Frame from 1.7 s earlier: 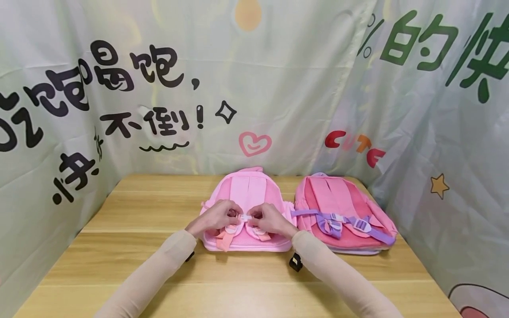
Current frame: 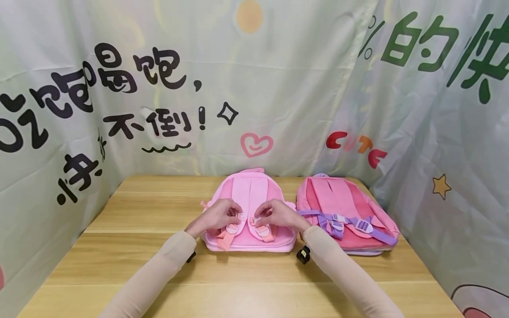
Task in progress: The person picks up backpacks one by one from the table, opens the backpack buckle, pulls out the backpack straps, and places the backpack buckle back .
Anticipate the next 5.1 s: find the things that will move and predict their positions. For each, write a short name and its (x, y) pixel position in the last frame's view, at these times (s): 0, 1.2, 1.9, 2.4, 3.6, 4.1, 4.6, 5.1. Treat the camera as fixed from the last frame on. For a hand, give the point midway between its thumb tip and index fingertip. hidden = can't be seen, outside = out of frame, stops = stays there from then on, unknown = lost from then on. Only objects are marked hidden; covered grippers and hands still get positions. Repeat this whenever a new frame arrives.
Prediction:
right hand: (259, 222) (246, 218) stops

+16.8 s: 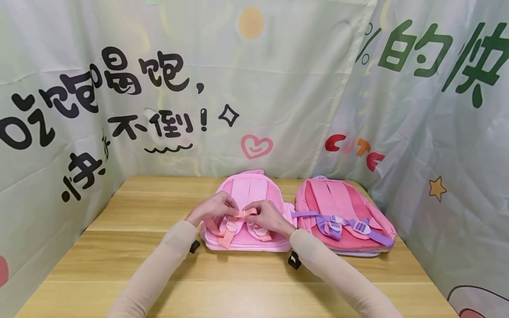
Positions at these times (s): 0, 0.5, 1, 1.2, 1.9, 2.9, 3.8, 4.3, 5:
right hand: (248, 216) (248, 216) (248, 215) (249, 214) (250, 215) (256, 214) (264, 202) (269, 200) (269, 202)

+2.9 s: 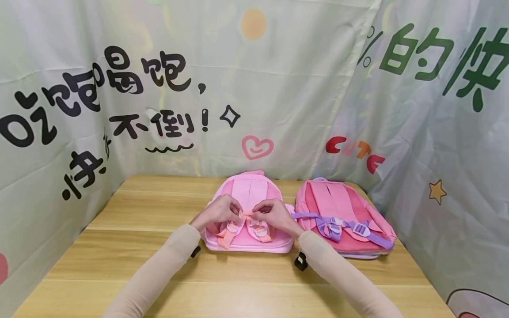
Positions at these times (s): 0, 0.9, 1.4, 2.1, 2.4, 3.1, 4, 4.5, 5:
right hand: (256, 215) (265, 203) (270, 200) (269, 203) (258, 210) (248, 215) (253, 215) (258, 212) (257, 214)

